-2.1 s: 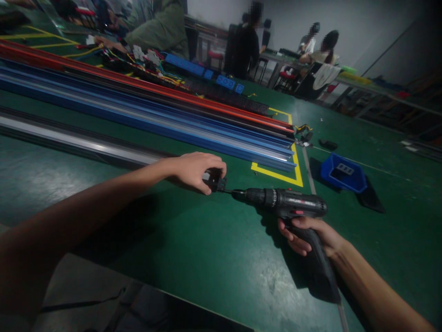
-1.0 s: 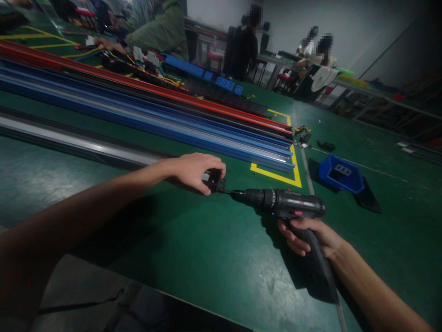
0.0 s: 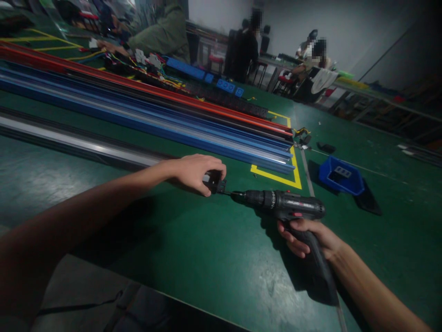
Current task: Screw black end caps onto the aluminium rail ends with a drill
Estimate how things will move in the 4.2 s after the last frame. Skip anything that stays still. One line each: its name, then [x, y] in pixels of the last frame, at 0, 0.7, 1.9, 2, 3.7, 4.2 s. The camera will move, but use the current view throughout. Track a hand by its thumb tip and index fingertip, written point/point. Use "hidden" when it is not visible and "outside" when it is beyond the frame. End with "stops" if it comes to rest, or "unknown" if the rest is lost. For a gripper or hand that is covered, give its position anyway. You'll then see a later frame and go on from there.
left hand: [209, 194]/[219, 181] [209, 194]/[219, 181] [210, 194]/[220, 180] [210, 194]/[220, 180] [231, 215]/[241, 215] [227, 178]/[222, 181]

